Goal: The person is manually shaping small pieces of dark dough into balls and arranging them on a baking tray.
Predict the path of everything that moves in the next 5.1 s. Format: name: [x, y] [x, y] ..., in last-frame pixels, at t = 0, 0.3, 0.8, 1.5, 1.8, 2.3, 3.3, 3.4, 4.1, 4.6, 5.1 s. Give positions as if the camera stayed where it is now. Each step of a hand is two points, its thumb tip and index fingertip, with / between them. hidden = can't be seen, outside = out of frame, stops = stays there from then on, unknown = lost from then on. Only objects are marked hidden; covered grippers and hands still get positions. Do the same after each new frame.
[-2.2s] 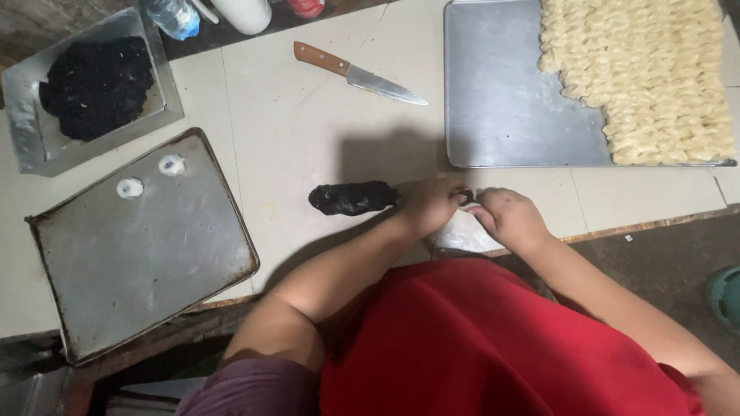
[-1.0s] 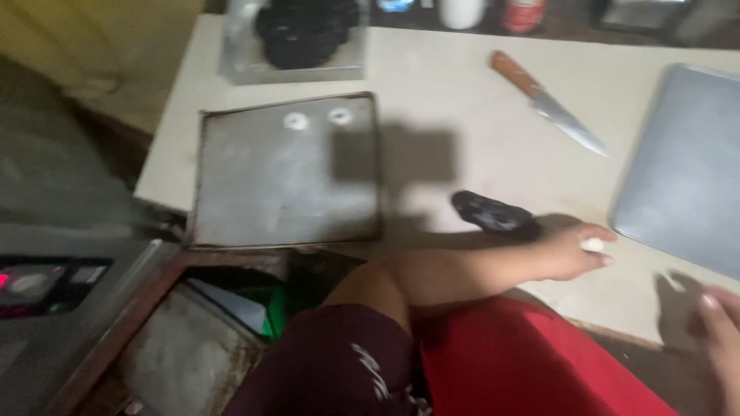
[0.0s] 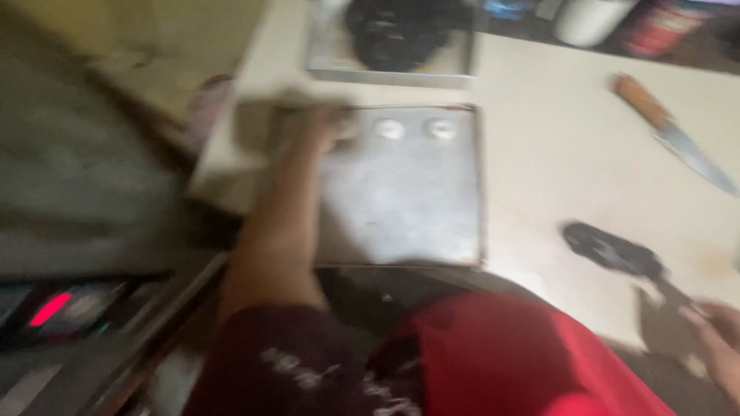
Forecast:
dark dough log: [612, 251] [612, 251] [612, 251] [612, 251] [603, 245] [617, 256] [601, 256] [615, 260] [600, 249] [586, 251] [553, 236]
dark dough ball: hidden hidden [644, 264] [682, 301] [676, 282] [689, 281] [709, 318] [700, 315] hidden hidden outside
left hand: [349, 130]/[341, 117] [399, 170]/[395, 149] [480, 233]/[485, 213] [592, 285]/[607, 264] [649, 281]/[639, 262] [641, 256]/[639, 251] [626, 264]/[629, 252] [650, 283]/[657, 266] [636, 261]/[647, 246] [634, 265]/[633, 249] [682, 274]/[683, 258]
right hand: [677, 307]/[692, 298] [642, 294]/[674, 256] [638, 276]/[655, 258] [709, 280]/[684, 288] [654, 283]/[667, 258] [667, 278]/[685, 264] [724, 303]/[708, 301] [732, 290]/[698, 298] [648, 282]/[648, 266] [626, 291]/[631, 267] outside

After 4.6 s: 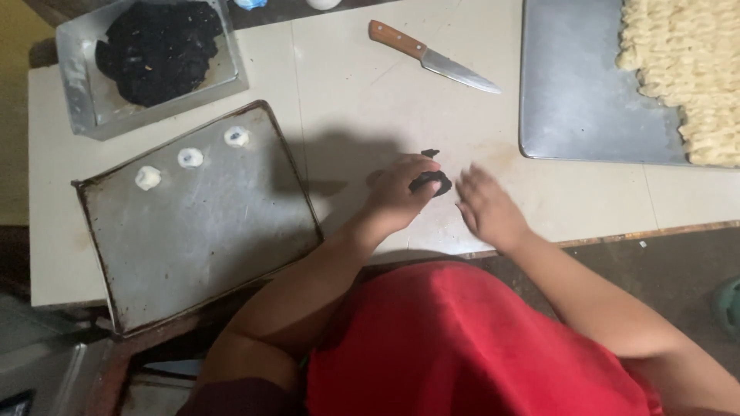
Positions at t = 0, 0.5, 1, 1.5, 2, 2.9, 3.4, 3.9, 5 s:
dark dough log: [428, 183] [411, 179] stops
dark dough ball: hidden [575, 201] [666, 302] [653, 287] [580, 214] [528, 187] hidden hidden hidden
filled white dough ball: hidden hidden hidden [553, 181] [506, 204] [541, 182] [551, 185] [521, 195] [467, 171]
left hand: [434, 182]/[435, 168] [474, 173]/[476, 158] [609, 124]/[628, 109] [550, 190]/[545, 178] [534, 177]/[532, 144] [532, 191]/[532, 169] [558, 196]/[556, 176] [514, 193]/[514, 190] [486, 177]/[475, 152]
right hand: [464, 203]/[459, 182] [596, 177]/[565, 182] [656, 288]/[656, 284] [653, 281]/[649, 275] [576, 228]/[570, 199] [531, 193]/[526, 169] [546, 195]/[560, 168] [514, 208]/[518, 187] [598, 198]/[598, 174]

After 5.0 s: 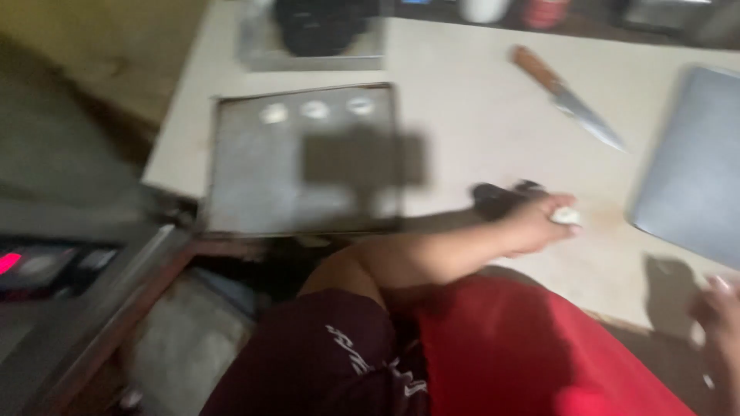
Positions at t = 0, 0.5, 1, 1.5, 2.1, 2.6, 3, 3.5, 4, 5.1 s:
dark dough log: [497, 199] [497, 199] [497, 199] [505, 202] [502, 204] [504, 203] [515, 206] [511, 204] [520, 205] [521, 208]
filled white dough ball: [564, 216] [249, 120] [241, 120] [233, 120] stops
dark dough ball: hidden hidden hidden hidden [541, 215] [563, 226] [578, 235] [596, 246] [615, 257] outside
left hand: [580, 229]/[576, 202] [257, 115]/[235, 106] [241, 100]/[240, 93] [352, 164]/[353, 147] [409, 183]/[415, 166] [557, 229]/[555, 221] [531, 208]/[540, 197] [494, 207]/[495, 188] [512, 216]/[518, 198] outside

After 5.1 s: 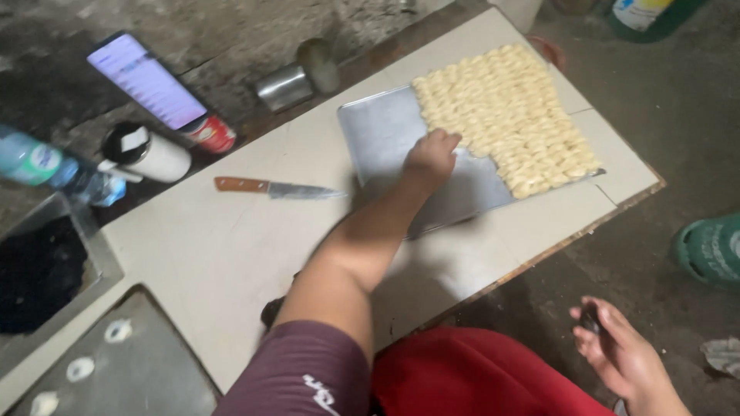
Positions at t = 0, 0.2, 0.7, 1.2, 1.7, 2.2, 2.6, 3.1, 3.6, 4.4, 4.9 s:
dark dough ball: [590, 318] [606, 341] [555, 291] [446, 268] [419, 268] [391, 268] [400, 270] hidden hidden hidden hidden
filled white dough ball: hidden hidden [386, 277] [393, 280] [399, 283] [396, 266] [409, 267] [403, 276] [398, 275] [330, 280] outside
left hand: [452, 156]/[458, 138] [459, 146]/[460, 142] [379, 280]/[384, 273] [410, 242]/[383, 208] [397, 288]/[400, 270] [388, 277]/[387, 254] [412, 282]/[404, 254] [400, 269]/[404, 272] [398, 271]/[399, 250] [347, 284]/[337, 259] outside
right hand: [601, 308]/[586, 301] [617, 332]/[603, 325] [559, 283]/[552, 277] [447, 292]/[433, 255] [402, 295]/[395, 266] [398, 280]/[387, 259] [412, 271]/[411, 251] [408, 284]/[412, 268] [404, 284]/[406, 274] unknown

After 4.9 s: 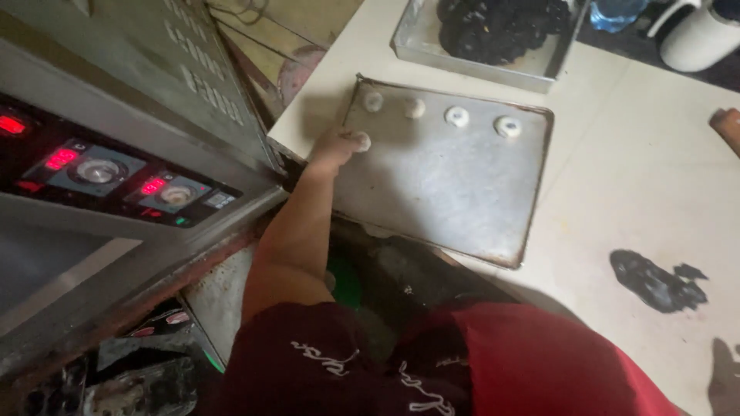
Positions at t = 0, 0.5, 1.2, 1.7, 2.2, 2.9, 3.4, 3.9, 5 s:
left hand: [370, 140]/[359, 134] [359, 144]/[360, 134] [493, 233]/[506, 213] [541, 256]/[555, 236] [548, 264]/[558, 247] [552, 268]/[565, 252] [546, 267]/[565, 253] [537, 270]/[549, 256] [528, 267]/[541, 252]

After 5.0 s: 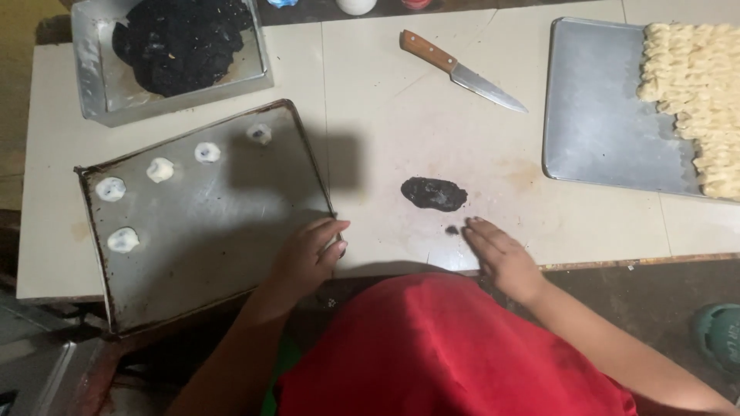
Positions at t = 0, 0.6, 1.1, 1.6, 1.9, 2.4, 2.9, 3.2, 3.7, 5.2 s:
dark dough ball: hidden [521, 220] [530, 216] [523, 207] [559, 229] [675, 358] [660, 345] [646, 296] [546, 237] [564, 223]
pale dough piece: hidden hidden hidden hidden hidden hidden [567, 205] [553, 212] [533, 223] [561, 219]
left hand: [344, 245]/[347, 223] [424, 250]/[431, 237] [470, 224]/[473, 219] [522, 204]/[519, 202] [470, 201]/[468, 190] [612, 116]/[632, 96] [573, 209]/[567, 203] [585, 216]/[592, 198] [534, 221]/[526, 220] [570, 219]/[557, 207]
right hand: [476, 246]/[465, 224] [502, 215]/[500, 199] [544, 198]/[522, 203] [521, 199]/[512, 191] [560, 217]/[553, 210] [679, 344]/[670, 332] [664, 333]/[658, 323] [639, 289]/[633, 276] [549, 247]/[556, 229] [562, 240]/[565, 218]

